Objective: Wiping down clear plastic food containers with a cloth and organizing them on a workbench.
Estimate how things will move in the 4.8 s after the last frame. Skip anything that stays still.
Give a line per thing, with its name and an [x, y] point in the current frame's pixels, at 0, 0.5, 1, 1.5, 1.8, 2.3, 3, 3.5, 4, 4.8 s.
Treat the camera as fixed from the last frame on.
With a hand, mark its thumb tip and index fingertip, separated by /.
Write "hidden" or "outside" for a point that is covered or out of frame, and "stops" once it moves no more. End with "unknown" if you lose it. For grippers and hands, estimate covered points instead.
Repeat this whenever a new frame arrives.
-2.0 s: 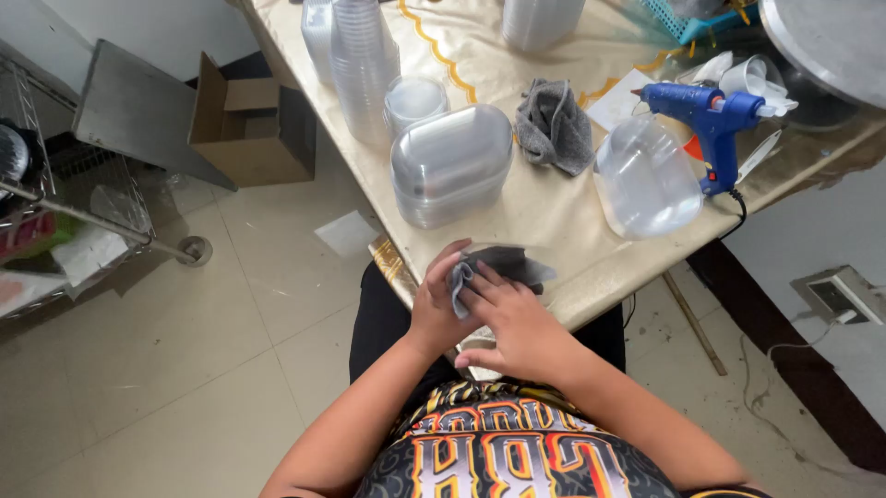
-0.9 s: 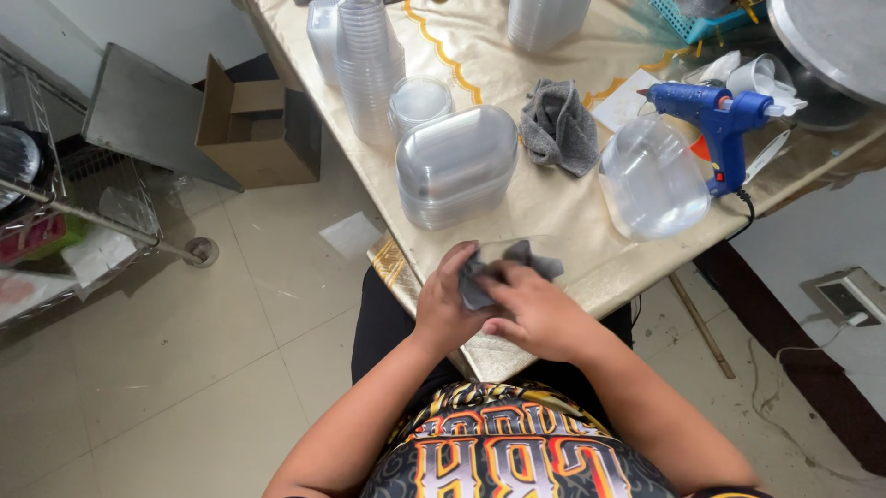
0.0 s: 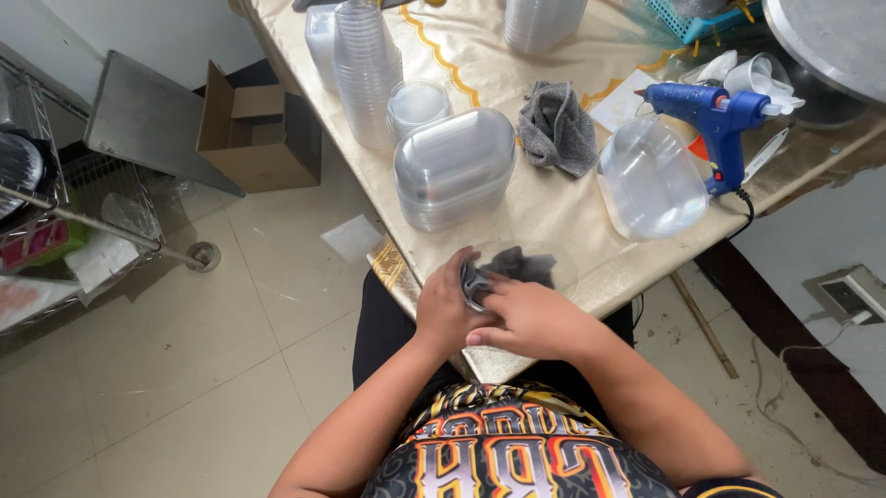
clear oval plastic container: [518, 279] [523, 278] [518, 281] [522, 279] [519, 277] [517, 276] [519, 278] [519, 283] [523, 267] [508, 308]
gray wiping cloth: [504, 273] [537, 265] [515, 273] [542, 273] [529, 271] [509, 284] [521, 282] [537, 279] [549, 254] [478, 308]
left hand: [499, 315]/[467, 247] [504, 311]/[472, 249] [491, 306]/[467, 250] [517, 316]/[474, 246] [514, 313]/[465, 242] [509, 309]/[471, 259] [507, 307]/[473, 261] [506, 320]/[480, 288] [467, 292]/[485, 276] [434, 293]/[497, 310]
right hand: [471, 345]/[485, 305] [478, 313]/[537, 308] [453, 352]/[492, 298] [507, 339]/[533, 310] [511, 331]/[519, 299] [524, 306]/[516, 299] [520, 311]/[521, 293] [535, 314]/[537, 291] [543, 296]/[533, 279] [475, 352]/[469, 331]

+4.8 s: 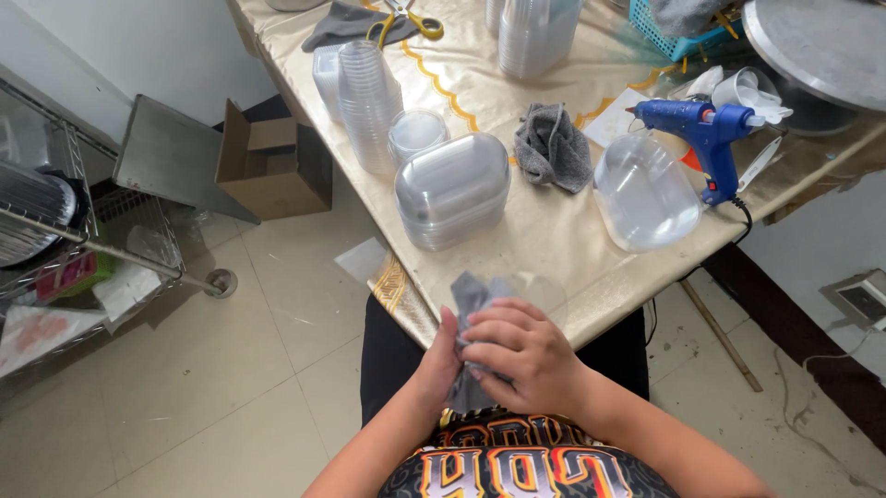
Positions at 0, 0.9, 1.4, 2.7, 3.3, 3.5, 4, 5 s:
clear oval plastic container: [509, 325] [471, 347] [487, 316] [465, 293] [495, 337] [492, 329] [499, 351] [483, 317]
gray wiping cloth: [478, 325] [504, 340] [539, 307] [482, 366] [489, 351] [465, 352] [528, 324] [467, 378]
left hand: [438, 312]/[501, 327] [424, 358]/[464, 332] [443, 381]/[478, 322] [384, 310]/[457, 283] [443, 357]/[500, 359] [400, 338]/[511, 312] [451, 362]/[500, 355] [394, 314]/[420, 304]
right hand: [477, 370]/[469, 348] [505, 377]/[478, 316] [532, 346]/[542, 286] [497, 454]/[450, 382] [491, 376]/[477, 343] [472, 417]/[457, 380] [542, 336]/[521, 299] [465, 420]/[452, 406]

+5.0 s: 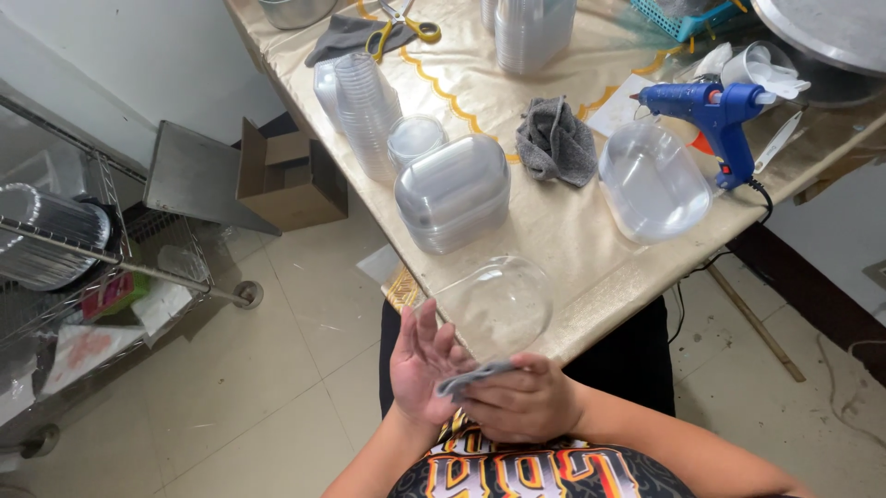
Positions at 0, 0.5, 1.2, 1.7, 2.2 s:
clear oval plastic container: [491, 315] [495, 361] [494, 361] [510, 326] [497, 348]
gray wiping cloth: [478, 378] [545, 344] [506, 375] [463, 361] [540, 335]
left hand: [405, 317]/[427, 306] [418, 342]/[452, 349] [442, 350]/[479, 366] [393, 350]/[497, 334] [425, 373]/[492, 392]
right hand: [478, 420]/[463, 406] [560, 401]/[546, 341] [490, 403]/[473, 344] [469, 440]/[460, 415] [530, 376]/[520, 343]

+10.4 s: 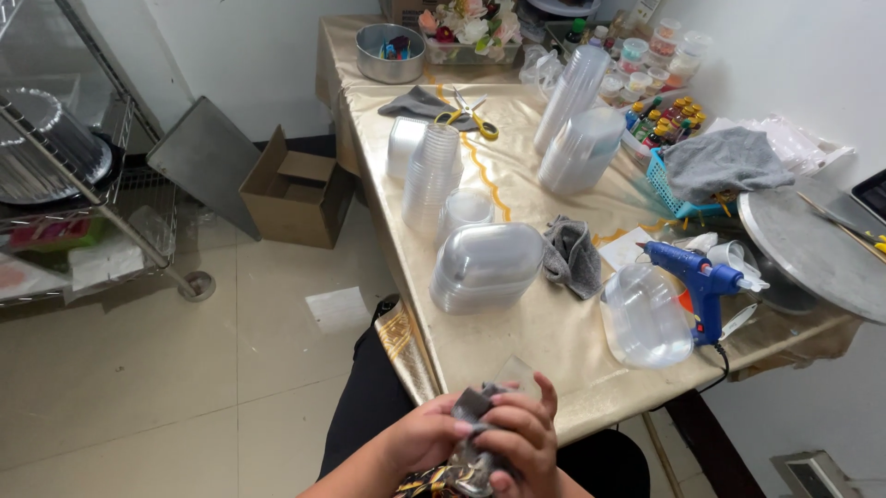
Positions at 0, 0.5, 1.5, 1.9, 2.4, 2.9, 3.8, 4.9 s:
clear oval plastic container: [491, 422] [454, 426] [485, 445] [479, 395] [481, 372] [561, 418] [506, 380] [497, 441]
gray wiping cloth: [479, 418] [493, 408] [485, 432] [477, 415] [530, 413] [581, 410] [501, 414] [532, 450]
left hand: [467, 436]/[506, 401] [459, 415]/[489, 460] [499, 475]/[517, 449] [486, 404]/[492, 366] [485, 394]/[493, 342] [483, 433]/[496, 385] [505, 434]/[486, 352] [470, 487]/[484, 480]
right hand: [501, 471]/[484, 429] [489, 480]/[507, 421] outside/[485, 437] [445, 488]/[469, 433] [506, 442]/[530, 398] [593, 386]/[601, 370] [506, 413]/[498, 366] [551, 405]/[536, 422]

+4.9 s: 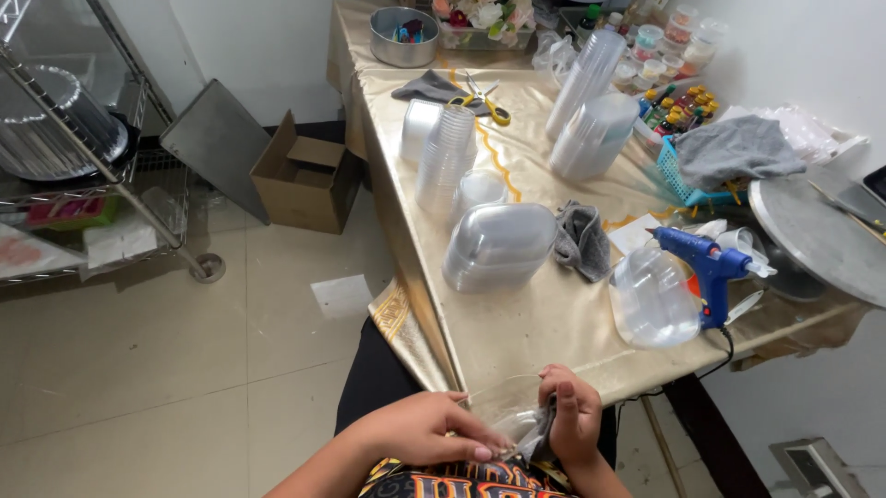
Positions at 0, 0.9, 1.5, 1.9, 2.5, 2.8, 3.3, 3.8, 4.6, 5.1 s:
clear oval plastic container: [509, 418] [529, 411] [530, 394] [580, 419] [548, 386] [520, 355] [511, 416] [522, 377] [526, 352] [536, 359]
gray wiping cloth: [543, 429] [545, 368] [504, 396] [569, 395] [570, 403] [519, 413] [547, 442] [538, 377] stops
left hand: [484, 458]/[497, 454] [505, 430]/[538, 422] [523, 459]/[533, 442] [499, 495]/[534, 491] [507, 447]/[511, 358] [517, 433]/[490, 336] [439, 354]/[452, 321] [505, 411]/[531, 387] [521, 443]/[552, 375] [528, 432]/[542, 412]
right hand: [563, 385]/[547, 403] [571, 405]/[551, 365] [529, 466]/[507, 409] [632, 419]/[566, 356] [605, 374]/[573, 375] [541, 416]/[524, 393] [574, 416]/[555, 428] [567, 403]/[544, 353] [552, 434]/[535, 368] [550, 483]/[529, 397]

